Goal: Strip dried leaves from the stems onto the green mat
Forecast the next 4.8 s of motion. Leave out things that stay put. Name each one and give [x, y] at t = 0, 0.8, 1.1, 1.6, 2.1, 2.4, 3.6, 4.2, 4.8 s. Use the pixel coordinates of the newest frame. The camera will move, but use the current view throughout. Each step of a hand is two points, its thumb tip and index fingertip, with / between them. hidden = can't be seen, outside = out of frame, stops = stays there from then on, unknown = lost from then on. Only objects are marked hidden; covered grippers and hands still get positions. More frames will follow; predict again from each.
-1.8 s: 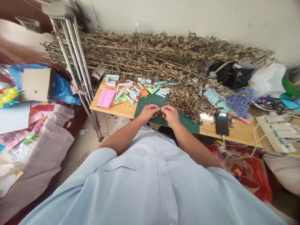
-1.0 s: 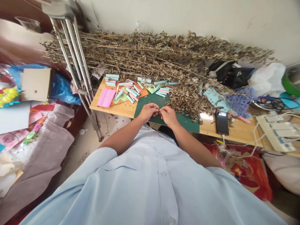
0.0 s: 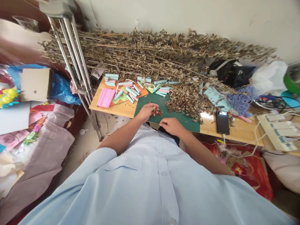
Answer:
right hand: [161, 124]/[159, 126] [161, 110]/[160, 110] [161, 109]/[160, 109] [160, 109]/[159, 109] [161, 108]/[159, 108] [160, 109]/[159, 108] [162, 113]/[160, 108] [163, 112]/[160, 112] [162, 112]/[160, 112]

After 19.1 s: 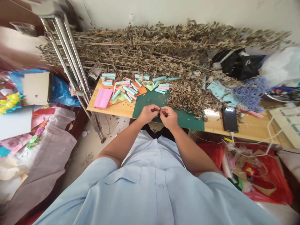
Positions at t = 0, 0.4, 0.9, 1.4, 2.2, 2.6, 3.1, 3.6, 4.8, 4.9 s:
left hand: [158, 112]/[159, 110] [158, 109]/[158, 108] [158, 109]/[158, 108] [159, 110]/[159, 107] [158, 110]/[158, 106] [157, 108]/[160, 105] [158, 108]/[159, 105] stops
right hand: [160, 113]/[161, 109] [162, 109]/[163, 108] [162, 110]/[162, 107] [162, 110]/[163, 106] [163, 109]/[164, 107] [162, 110]/[163, 106] [165, 108]/[166, 106] [175, 109]/[175, 107] [176, 101]/[174, 100] [171, 102]/[169, 101]

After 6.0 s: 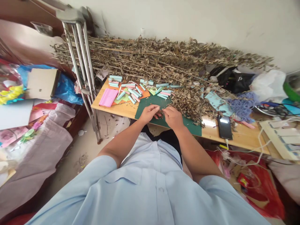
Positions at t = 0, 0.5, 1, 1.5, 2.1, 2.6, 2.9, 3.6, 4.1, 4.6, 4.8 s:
right hand: [165, 112]/[161, 110] [166, 111]/[165, 108] [164, 112]/[163, 111] [165, 113]/[165, 112] [165, 113]/[164, 112] [163, 113]/[164, 109] [164, 112]/[164, 108] [167, 109]/[168, 106] [160, 130]/[159, 129] [162, 114]/[162, 109] [161, 112]/[161, 107]

